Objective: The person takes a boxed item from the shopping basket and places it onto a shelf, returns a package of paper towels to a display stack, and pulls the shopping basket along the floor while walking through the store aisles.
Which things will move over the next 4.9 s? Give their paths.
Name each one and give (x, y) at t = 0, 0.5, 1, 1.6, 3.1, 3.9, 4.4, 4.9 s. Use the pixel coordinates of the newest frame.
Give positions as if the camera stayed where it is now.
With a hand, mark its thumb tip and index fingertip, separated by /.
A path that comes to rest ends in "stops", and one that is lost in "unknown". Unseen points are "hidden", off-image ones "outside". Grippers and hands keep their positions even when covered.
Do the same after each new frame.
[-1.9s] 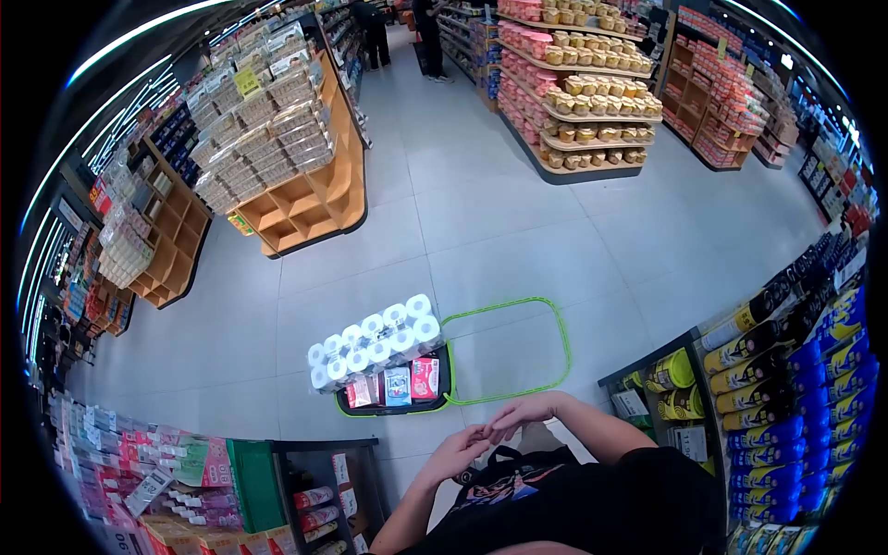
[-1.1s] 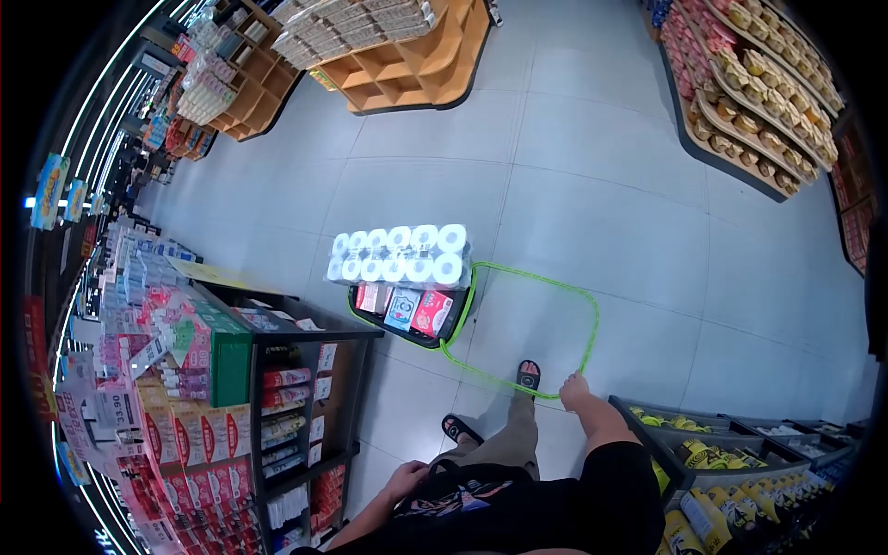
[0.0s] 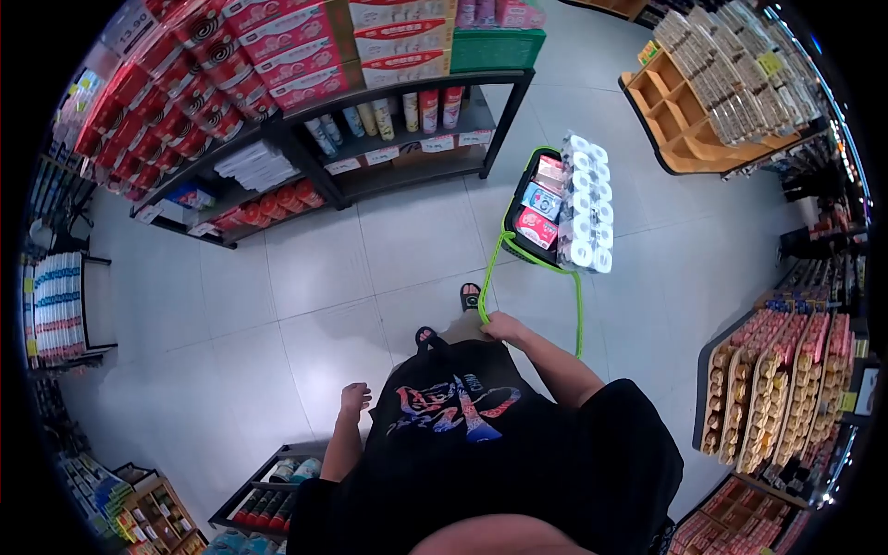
black shopping basket with green handle: (547, 208) (460, 216) (379, 221) (279, 271) (145, 301) (122, 279) (109, 264) (103, 255)
left hand: (364, 386)/(366, 386) (316, 373)/(322, 373) (261, 401)/(267, 399) (185, 423)/(190, 421) (112, 363)/(117, 364) (101, 329)/(105, 331) (92, 291)/(95, 292) (86, 259)/(89, 260)
right hand: (482, 331)/(488, 333) (371, 276)/(377, 280) (314, 271)/(322, 274) (231, 295)/(235, 298) (140, 311)/(142, 312) (124, 291)/(126, 292) (114, 270)/(115, 273) (109, 252)/(112, 254)

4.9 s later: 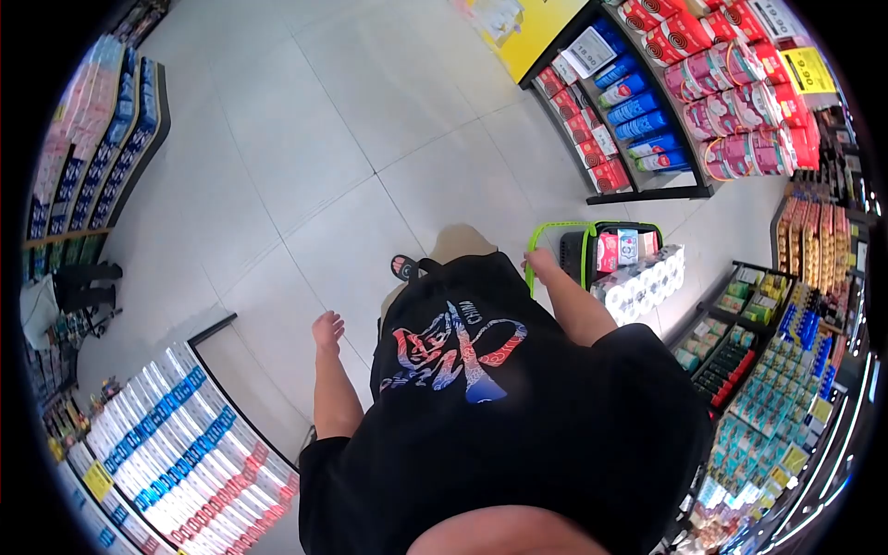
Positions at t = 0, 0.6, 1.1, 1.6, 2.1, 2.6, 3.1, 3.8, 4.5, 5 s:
black shopping basket with green handle: (619, 255) (590, 208) (575, 161) (550, 119) (539, 80) (552, 60) (548, 35) (499, 4) outside outside
left hand: (333, 311)/(335, 311) (340, 235)/(342, 238) (315, 129)/(318, 137) (296, 64)/(299, 70) (316, 15)/(318, 22) outside outside outside outside outside
right hand: (524, 254)/(524, 255) (472, 194)/(476, 201) (457, 143)/(456, 146) (467, 86)/(466, 90) (463, 49)/(465, 53) (476, 28)/(476, 33) (483, 6)/(487, 11) outside/(471, 5) outside outside

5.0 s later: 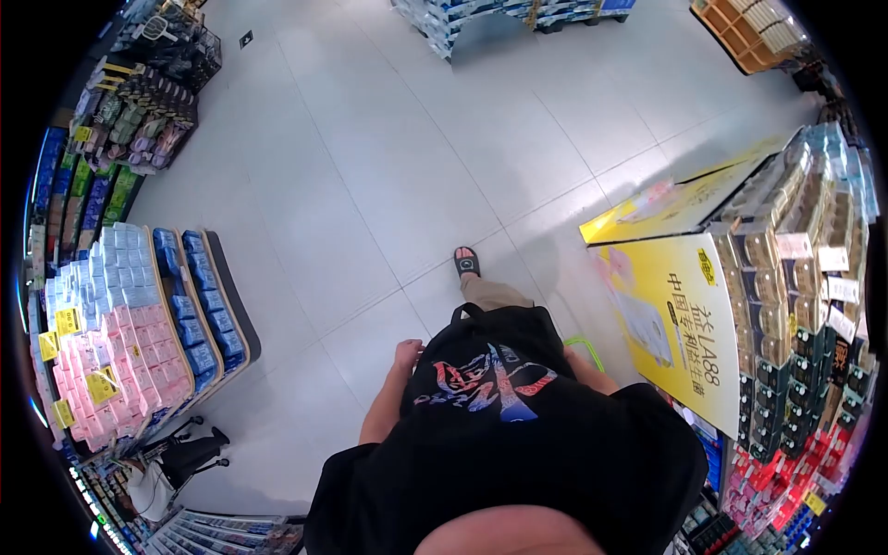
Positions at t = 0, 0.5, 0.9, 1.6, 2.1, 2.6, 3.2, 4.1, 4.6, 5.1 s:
black shopping basket with green handle: (586, 352) (581, 330) (585, 341) (555, 317) (531, 288) (515, 281) (513, 238) (498, 192) stops
pack of white paper rolls: (456, 132) (456, 132) (456, 132) (456, 132) (456, 132) (456, 132) (456, 132) (456, 132) (456, 132) (468, 150)
left hand: (421, 343)/(423, 341) (363, 251)/(366, 253) (313, 201)/(318, 205) outside unknown
right hand: (557, 352)/(555, 352) (533, 296)/(531, 302) (511, 253)/(514, 256) (460, 161)/(466, 170) (454, 122)/(454, 125) (446, 114)/(451, 125) (453, 53)/(456, 66) (399, 161)/(399, 177) (386, 163)/(384, 184) (416, 173)/(412, 197)

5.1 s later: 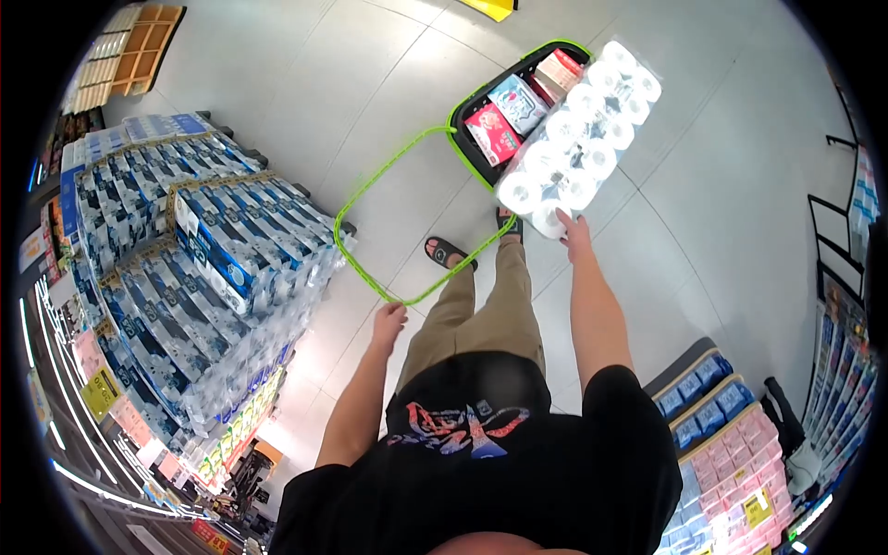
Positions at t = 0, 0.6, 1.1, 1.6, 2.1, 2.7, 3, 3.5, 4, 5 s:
pack of white paper rolls: (580, 140) (594, 128) (603, 120) (569, 153) (297, 318) (197, 388) (207, 348) (178, 305) (169, 293) (188, 277)
left hand: (406, 306)/(405, 303) (532, 166)/(519, 160) (545, 165)/(534, 156) (505, 224)/(491, 171) (341, 433)/(299, 398) (276, 468)/(230, 440) (264, 431)/(227, 402) (237, 386)/(212, 370) (227, 361)/(222, 356) (239, 335)/(256, 329)
right hand: (562, 212)/(575, 213) (577, 191)/(576, 187) (601, 189)/(591, 184) (599, 238)/(573, 218) (427, 263)/(398, 247) (293, 396)/(279, 344) (280, 346)/(275, 313) (225, 286)/(227, 281) (192, 282)/(196, 275) (191, 276)/(196, 254)

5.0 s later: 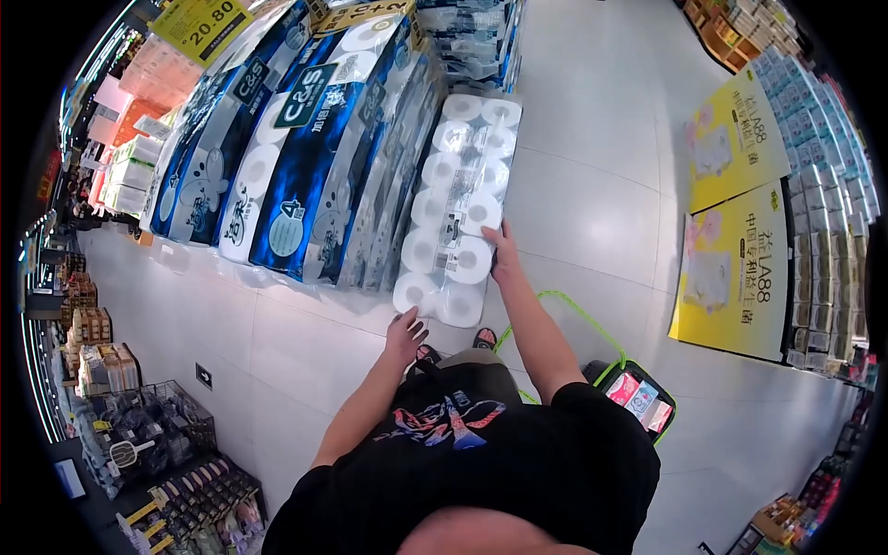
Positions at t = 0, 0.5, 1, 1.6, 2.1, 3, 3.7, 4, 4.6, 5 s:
black shopping basket with green handle: (635, 401) (635, 401) (635, 401) (635, 401) (635, 401) (624, 411) (621, 411) (622, 412) (621, 418) (617, 424)
pack of white paper rolls: (461, 205) (456, 196) (450, 197) (458, 200) (461, 197) (463, 185) stops
left hand: (414, 311)/(410, 311) (418, 285)/(423, 290) (420, 283)/(431, 285) (418, 284)/(431, 289) (415, 277)/(431, 282) (417, 312)/(422, 310) (442, 378)/(437, 372) (440, 371)/(436, 366) (504, 375)/(513, 367) (498, 408)/(508, 401)
right hand: (484, 231)/(494, 215) (479, 207)/(488, 198) (481, 204)/(501, 198) (507, 286)/(515, 285) (439, 444)/(442, 447) (517, 375)/(527, 372) (498, 344)/(503, 340) (499, 352)/(503, 349) (492, 446)/(496, 443) (485, 479)/(485, 476)

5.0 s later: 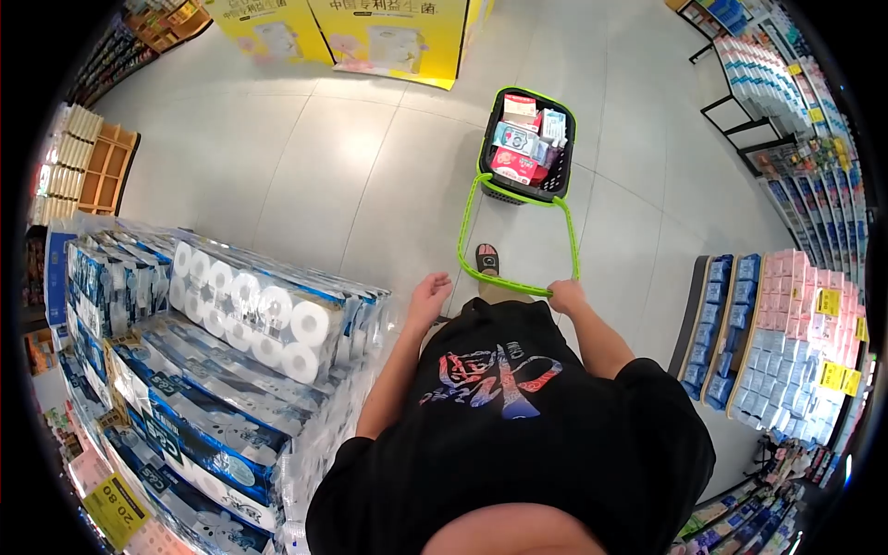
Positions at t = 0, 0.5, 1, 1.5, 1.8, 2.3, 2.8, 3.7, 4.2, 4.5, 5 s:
black shopping basket with green handle: (527, 146) (533, 136) (548, 121) (549, 100) (552, 80) (556, 55) (559, 47) (548, 38) (550, 38) (555, 36) (560, 35)
left hand: (449, 286)/(446, 274) (483, 243)/(476, 227) (515, 228)/(508, 219) (519, 186)/(511, 177) (519, 137)/(513, 131) (521, 81)/(517, 74) (529, 65)/(520, 63) (516, 51)/(512, 55) (514, 56)/(510, 55) (522, 57)/(516, 57) (534, 56)/(527, 57)
right hand: (554, 297)/(552, 296) (542, 274)/(542, 272) (577, 246)/(574, 246) (581, 210)/(574, 205) (578, 164)/(573, 162) (563, 104)/(555, 105) (560, 87)/(557, 93) (547, 71)/(545, 73) (551, 71)/(550, 76) (558, 72)/(556, 78) unknown

